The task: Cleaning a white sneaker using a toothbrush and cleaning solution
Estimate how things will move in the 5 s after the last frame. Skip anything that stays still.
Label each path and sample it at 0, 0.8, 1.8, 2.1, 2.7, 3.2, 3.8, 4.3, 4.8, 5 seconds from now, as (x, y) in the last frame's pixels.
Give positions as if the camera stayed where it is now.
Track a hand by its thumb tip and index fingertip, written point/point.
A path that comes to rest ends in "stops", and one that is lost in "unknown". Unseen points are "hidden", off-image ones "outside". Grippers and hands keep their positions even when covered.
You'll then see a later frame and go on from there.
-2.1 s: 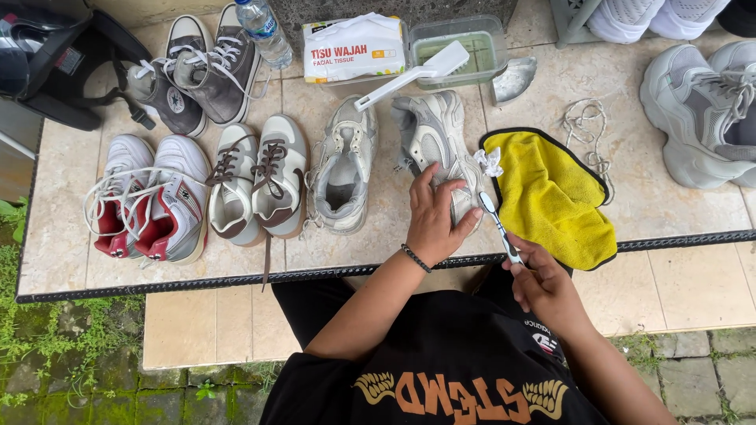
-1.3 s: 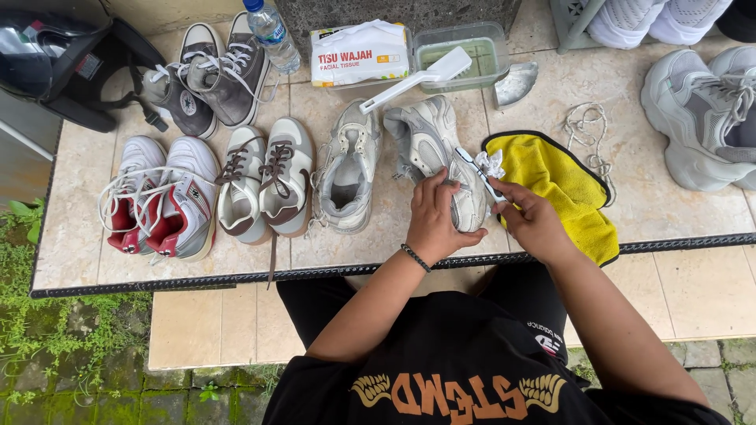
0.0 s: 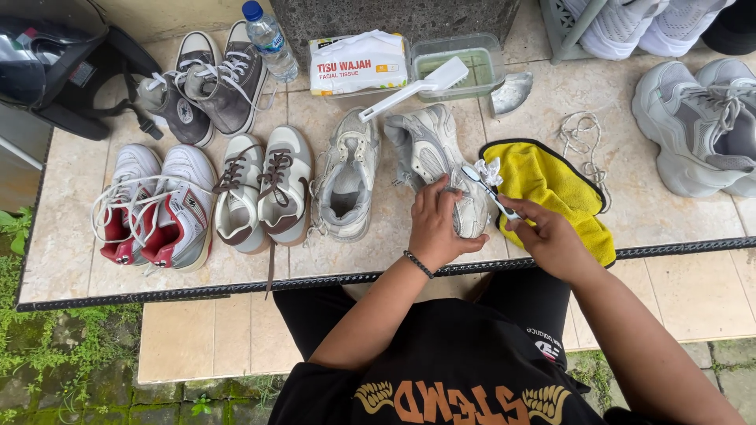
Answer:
white and blue toothbrush: (490, 194) (505, 236) (494, 219) (493, 205) (487, 186) (490, 198) (485, 187) (497, 204) (502, 223) (497, 223)
left hand: (484, 238)/(459, 200) (484, 239)/(458, 201) (481, 239)/(456, 200) (481, 238)/(455, 200) (479, 239)/(455, 201) (479, 241)/(455, 203) (481, 239)/(456, 201) (481, 239)/(452, 201) (477, 229)/(452, 182) (480, 232)/(456, 182)
right hand: (514, 222)/(498, 198) (525, 275)/(515, 248) (515, 258)/(506, 231) (512, 239)/(504, 212) (504, 216)/(496, 193) (509, 230)/(500, 206) (506, 215)/(494, 192) (517, 236)/(506, 211) (518, 256)/(512, 227) (510, 255)/(505, 229)

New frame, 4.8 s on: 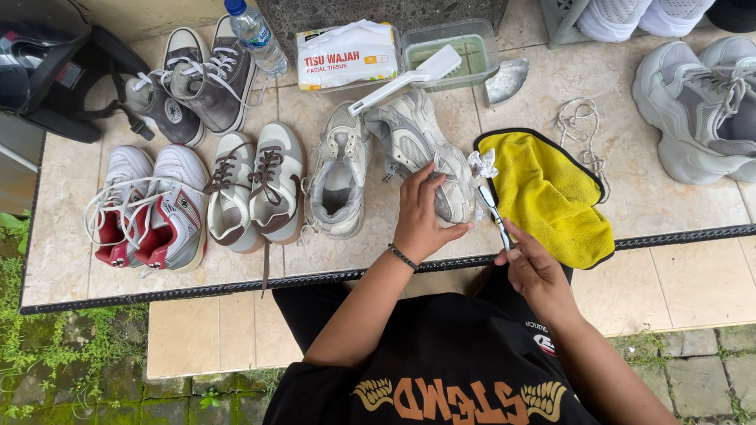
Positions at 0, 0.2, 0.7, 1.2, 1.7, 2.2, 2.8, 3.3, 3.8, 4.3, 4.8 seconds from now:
right hand: (513, 252)/(507, 222) (505, 250)/(500, 224) (500, 258)/(496, 230) (504, 256)/(501, 228) (500, 258)/(497, 230) (499, 260)/(498, 232) (497, 242)/(496, 215) (498, 243)/(497, 214) (502, 249)/(499, 221) (508, 258)/(504, 230) (504, 268)/(501, 239)

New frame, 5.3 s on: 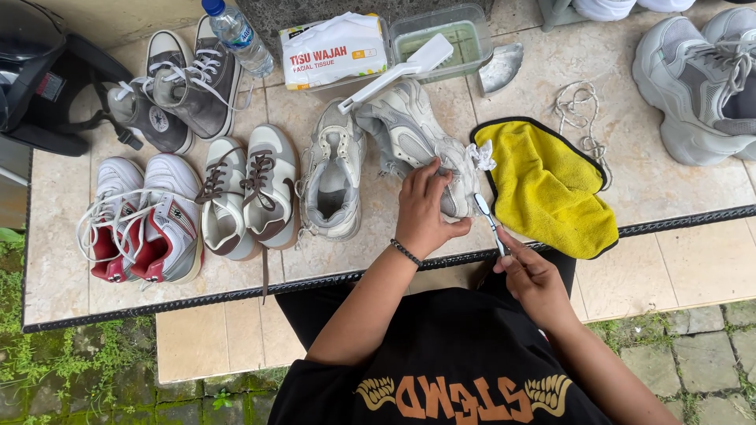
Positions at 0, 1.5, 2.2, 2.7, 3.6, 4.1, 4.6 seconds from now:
white and blue toothbrush: (491, 224) (488, 187) (479, 177) (494, 195) (453, 143) (459, 146) (466, 145)
right hand: (505, 260)/(499, 231) (510, 222)/(502, 194) (503, 212)/(490, 185) (525, 226)/(507, 200) (485, 164)/(460, 144) (496, 167)/(468, 147) (508, 161)/(477, 142)

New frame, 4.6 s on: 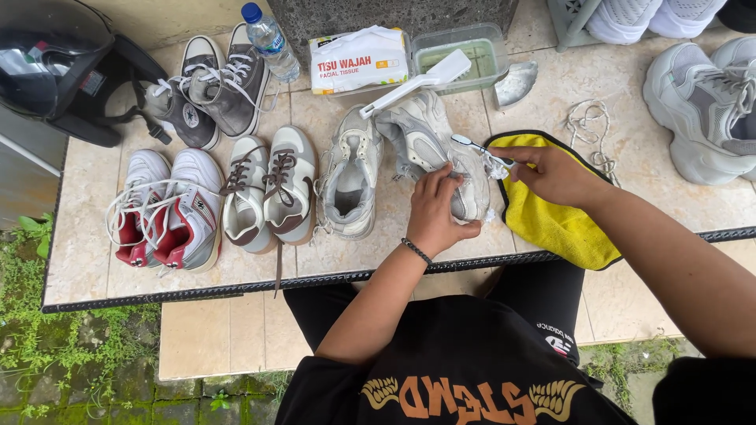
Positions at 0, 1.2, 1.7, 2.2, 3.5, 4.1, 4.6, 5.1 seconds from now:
white and blue toothbrush: (482, 151) (456, 127) (508, 205) (496, 181) (502, 213) (505, 228) (501, 226) (497, 220)
right hand: (522, 168)/(493, 149) (481, 145)/(463, 127) (537, 241)/(526, 214) (521, 207)/(506, 185) (524, 242)/(511, 215) (519, 263)/(516, 235) (514, 263)/(513, 235) (511, 257)/(508, 228)

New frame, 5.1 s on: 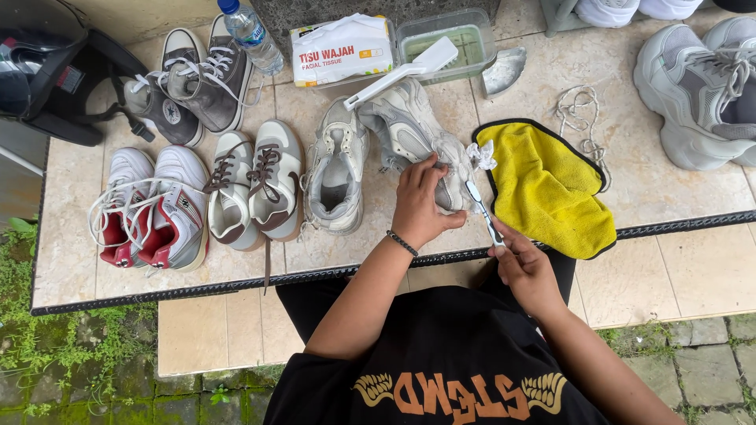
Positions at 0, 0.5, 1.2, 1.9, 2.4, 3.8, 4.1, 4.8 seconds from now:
white and blue toothbrush: (484, 213) (514, 162) (487, 87) (422, 87) (427, 73) (416, 115) (413, 113) (421, 106)
small damp tissue wad: (475, 208) (475, 208) (463, 128) (428, 113) (426, 112) (433, 138) (429, 137) (440, 137)
right hand: (499, 250)/(496, 221) (497, 198)/(502, 177) (469, 126)/(472, 112) (435, 116)/(438, 108) (433, 108)/(432, 102) (440, 134)/(439, 129) (435, 132)/(434, 129) (441, 136)/(442, 129)

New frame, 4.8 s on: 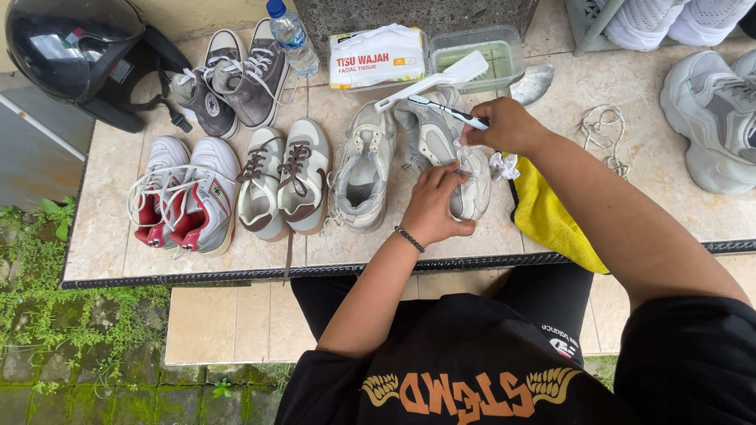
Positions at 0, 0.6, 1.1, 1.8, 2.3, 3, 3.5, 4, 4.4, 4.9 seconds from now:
white and blue toothbrush: (448, 111) (445, 129) (453, 115) (470, 125) (477, 138) (487, 131) (509, 132) (527, 112) (473, 142) (485, 153)
small damp tissue wad: (464, 141) (462, 151) (466, 144) (473, 158) (475, 168) (474, 168) (496, 186) (496, 186) hidden hidden
crumpled white tissue: (504, 166) (504, 166) (504, 166) hidden hidden hidden (498, 162) (506, 146) (473, 170) (477, 185)
right hand: (465, 141)/(466, 134) (468, 146)/(464, 141) (469, 141)/(470, 139) (486, 154)/(490, 154) (493, 166)/(495, 168) (485, 165)/(487, 165) (505, 164)/(500, 157) (513, 147)/(514, 146) (482, 173)/(484, 165) (486, 186)/(488, 182)

